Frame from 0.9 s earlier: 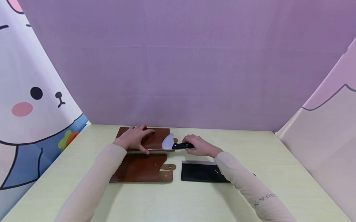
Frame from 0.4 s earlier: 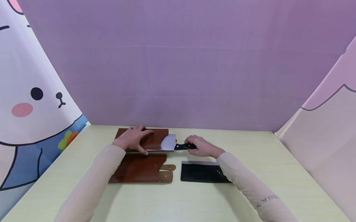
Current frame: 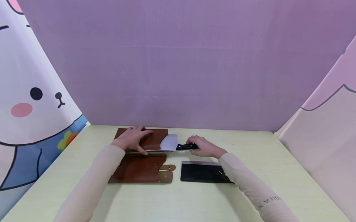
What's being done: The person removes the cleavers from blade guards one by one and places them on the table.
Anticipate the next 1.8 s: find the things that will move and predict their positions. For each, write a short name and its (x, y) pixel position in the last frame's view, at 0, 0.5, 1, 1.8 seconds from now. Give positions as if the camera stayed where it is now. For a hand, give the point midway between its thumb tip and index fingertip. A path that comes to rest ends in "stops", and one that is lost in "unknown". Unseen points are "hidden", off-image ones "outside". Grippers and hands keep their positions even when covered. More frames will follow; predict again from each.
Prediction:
silver cleaver with black handle: (171, 143) (172, 143) (175, 143) (179, 143)
right hand: (187, 148) (190, 148) (193, 148) (198, 148)

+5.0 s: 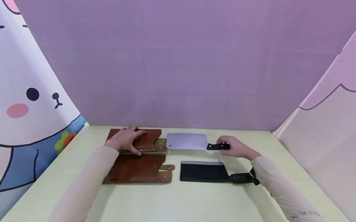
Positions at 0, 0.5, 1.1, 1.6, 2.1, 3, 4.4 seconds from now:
silver cleaver with black handle: (198, 142) (203, 142) (208, 144) (209, 146) stops
right hand: (218, 149) (224, 150) (228, 151) stops

